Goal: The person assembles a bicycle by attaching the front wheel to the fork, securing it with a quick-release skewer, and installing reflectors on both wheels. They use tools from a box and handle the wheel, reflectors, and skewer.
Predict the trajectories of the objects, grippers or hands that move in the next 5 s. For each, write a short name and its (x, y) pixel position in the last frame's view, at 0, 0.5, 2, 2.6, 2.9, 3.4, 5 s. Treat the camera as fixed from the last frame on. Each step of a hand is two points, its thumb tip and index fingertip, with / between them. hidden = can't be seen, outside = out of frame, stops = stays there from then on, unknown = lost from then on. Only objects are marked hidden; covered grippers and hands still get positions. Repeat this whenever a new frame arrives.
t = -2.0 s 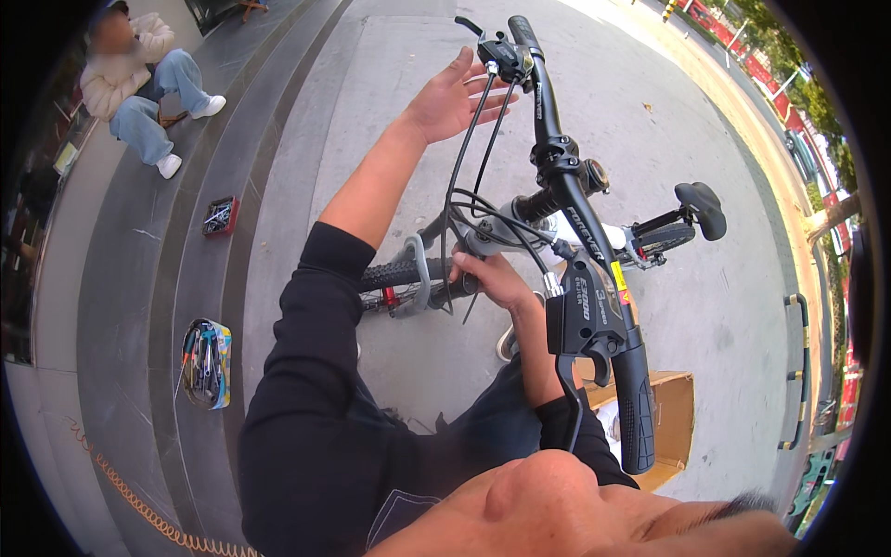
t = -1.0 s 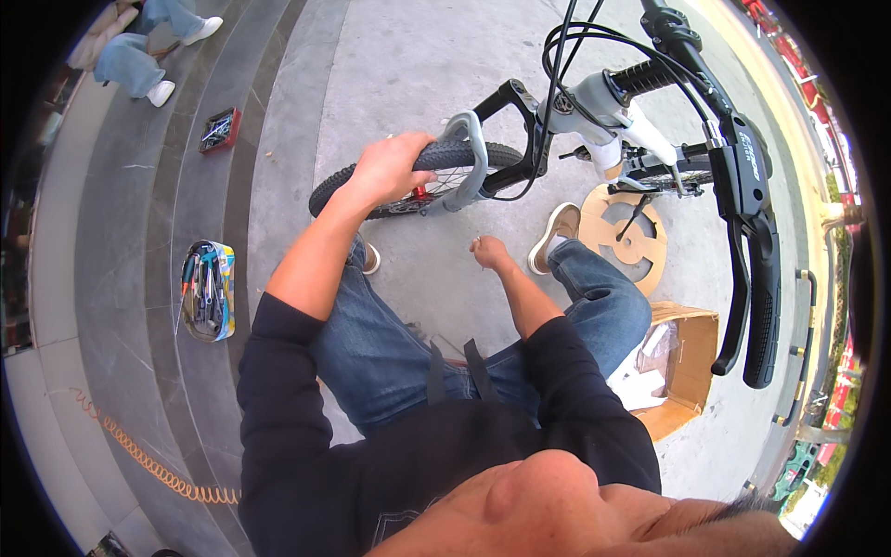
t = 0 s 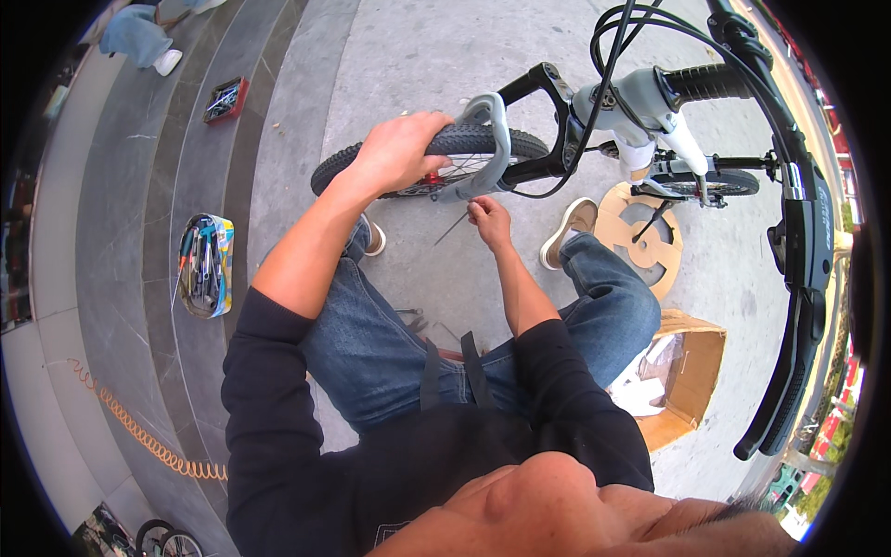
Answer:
light blue bicycle: (654, 139) (654, 135) (671, 139) (656, 135) (664, 144) (641, 144) (550, 76)
metal hex key: (454, 226) (470, 204) (518, 237) (564, 275) (586, 295) stops
left hand: (444, 160)/(448, 123) (444, 161)/(450, 125) (457, 161)/(442, 138) (469, 150)/(456, 115) (519, 133)/(516, 107) (560, 139)/(549, 140) (428, 38)/(418, 41)
right hand: (470, 204)/(468, 201) (471, 202)/(466, 201) (485, 220)/(478, 208) (494, 232)/(500, 242) (511, 227)/(516, 208) (523, 223)/(529, 207) (653, 244)/(649, 228)

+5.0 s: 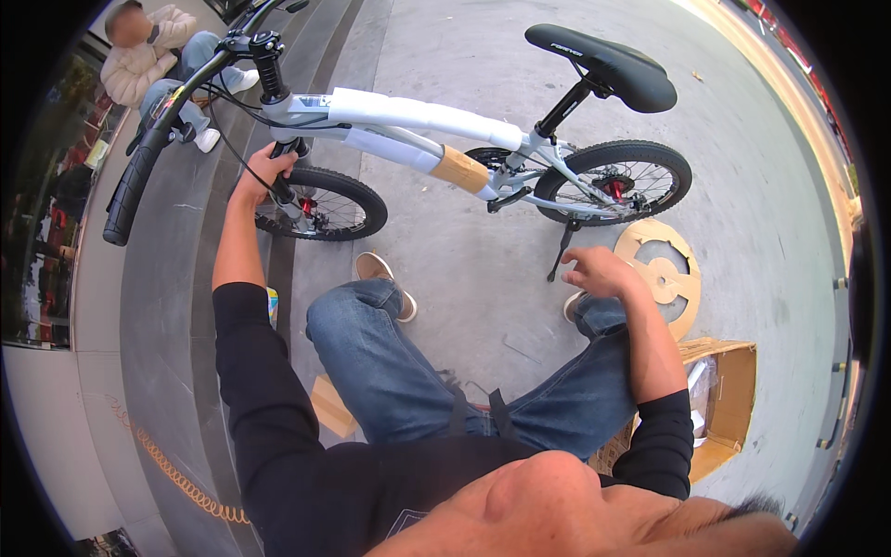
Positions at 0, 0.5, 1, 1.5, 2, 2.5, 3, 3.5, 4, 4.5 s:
light blue bicycle: (425, 142) (421, 145) (430, 150) (420, 143) (408, 150) (415, 153) (413, 152) (411, 151) (417, 147) (407, 142)
left hand: (296, 154)/(293, 158) (295, 160)/(291, 166) (283, 160)/(290, 166) (420, 235)/(425, 210) (520, 179)/(505, 161) (526, 177)/(523, 151) (524, 174)/(517, 153) (528, 173)/(520, 154) (524, 175)/(515, 149) (473, 219)/(473, 192)
right hand: (562, 279)/(562, 263) (569, 268)/(570, 255) (550, 273)/(552, 256) (533, 283)/(535, 264) (518, 279)/(521, 261) (509, 280)/(513, 265) (507, 278)/(515, 266) (512, 279)/(516, 264) (520, 275)/(523, 257) (561, 257)/(565, 245)

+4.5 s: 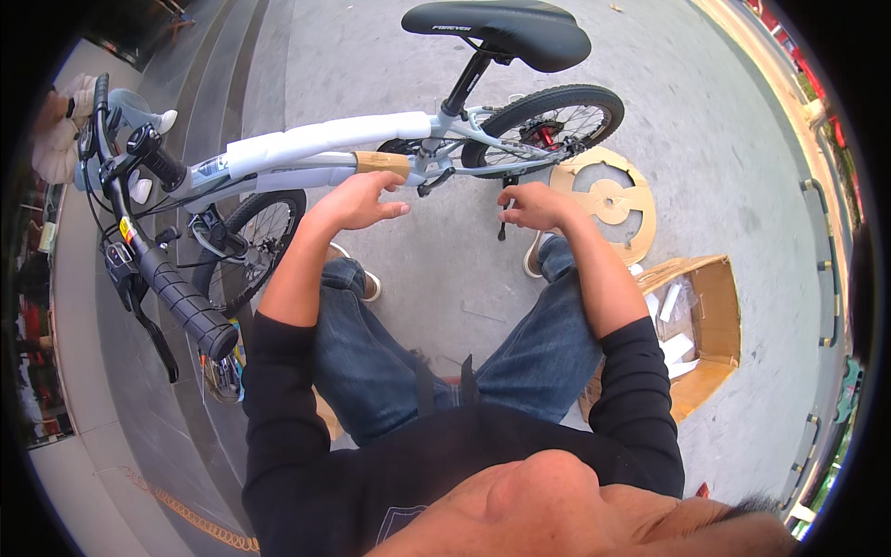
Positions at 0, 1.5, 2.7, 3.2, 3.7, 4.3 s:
small cardboard parts box: (327, 415) (326, 401) (299, 409) (276, 341) (380, 217) (397, 195)
left hand: (404, 210)/(399, 182) (335, 396)/(322, 421) (302, 418)/(293, 422) (248, 401)/(255, 361) (335, 269)/(354, 231) (354, 234)/(378, 211)
right hand: (501, 220)/(503, 206) (531, 201)/(532, 197) (545, 205)/(540, 196) (625, 253)/(618, 251) (516, 306)/(516, 309) (507, 331)/(505, 330)

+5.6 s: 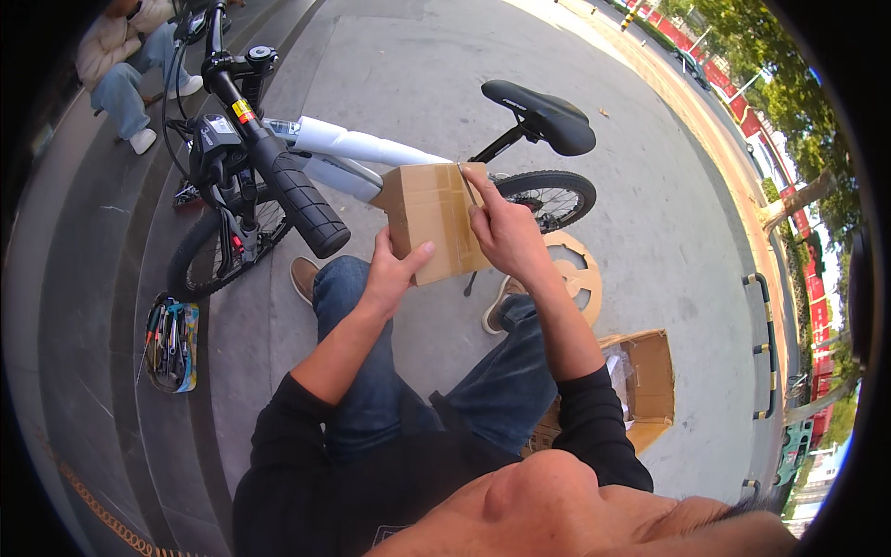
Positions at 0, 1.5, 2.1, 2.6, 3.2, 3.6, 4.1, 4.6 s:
small cardboard parts box: (434, 220) (431, 207) (430, 218) (439, 225) (424, 211) (432, 222) (443, 241) (445, 263)
small metal cutting tool: (471, 192) (453, 356) hidden hidden hidden hidden hidden hidden
left hand: (430, 246)/(404, 225) (425, 240)/(389, 208) (412, 248)/(390, 217) (427, 255)/(399, 226) (431, 262)/(389, 220) (416, 261)/(387, 221) (420, 263)/(410, 234) (419, 272)/(392, 234)
right hand: (475, 214)/(471, 172) (461, 363)/(446, 337) (509, 366)/(512, 364) (513, 237)/(536, 209) (449, 233)/(478, 195) (495, 221)/(483, 214) (494, 225)/(499, 203) (449, 272)/(488, 225)

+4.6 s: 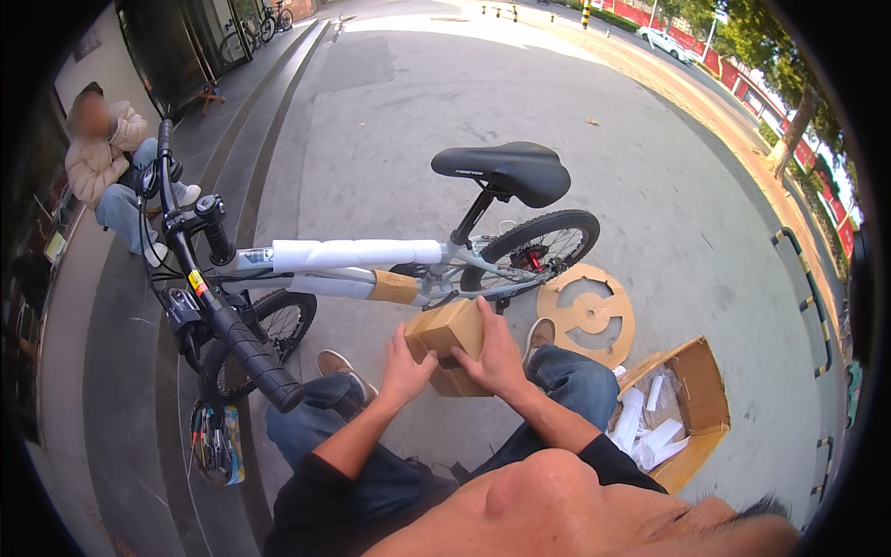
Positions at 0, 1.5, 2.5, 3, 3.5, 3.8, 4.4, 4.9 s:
small cardboard parts box: (451, 344) (457, 344) (437, 349) (434, 349) (428, 361) (425, 361) (438, 345) (441, 329)
left hand: (430, 355)/(397, 323) (432, 391)/(431, 380) (405, 353)/(402, 329) (415, 353)/(385, 322) (384, 337)/(385, 322) (375, 337)/(378, 325) (397, 336)/(388, 324) (379, 338)/(385, 331)
right hand: (455, 354)/(483, 299) (479, 318)/(498, 276) (466, 344)/(479, 295) (459, 349)/(477, 300) (454, 359)/(463, 309) (455, 366)/(457, 313) (483, 347)/(486, 286) (491, 317)/(491, 309)

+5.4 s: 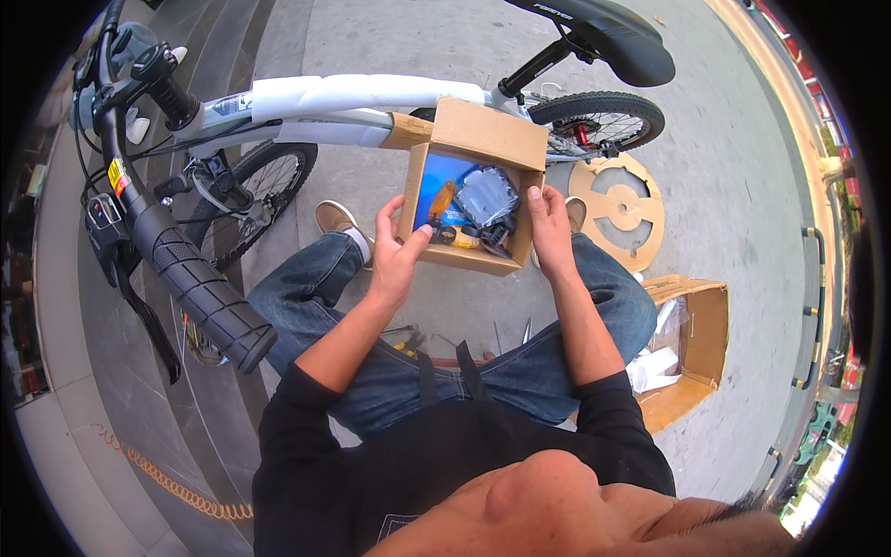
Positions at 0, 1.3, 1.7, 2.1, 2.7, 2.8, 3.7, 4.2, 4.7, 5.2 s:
light blue bicycle: (362, 111) (362, 111) (362, 111) (362, 111) (362, 111) (361, 107) (378, 97) (376, 101) (356, 107) (358, 111)
small cardboard parts box: (473, 195) (482, 251) (465, 234) (451, 256) (443, 243) stops
orange wheel reflector: (441, 201) hidden (543, 192) (573, 197) (708, 157) (684, 133) (671, 110) (645, 105) (663, 127) (637, 163)
left hand: (426, 227)/(404, 199) (439, 257)/(424, 222) (423, 250)/(403, 225) (422, 264)/(396, 247) (511, 91)/(504, 71) (518, 87)/(506, 73) (513, 86)/(501, 81) (513, 87)/(499, 80) (512, 86)/(500, 80) (505, 86)/(496, 78)
right hand: (530, 189)/(535, 185) (465, 245)/(468, 229) (539, 188)/(532, 169) (539, 206)/(542, 167) (687, 154)/(684, 143) (668, 129)/(667, 124) (648, 105)/(661, 103) (617, 105)/(631, 96) (639, 126)/(644, 124) (615, 159)/(625, 162)

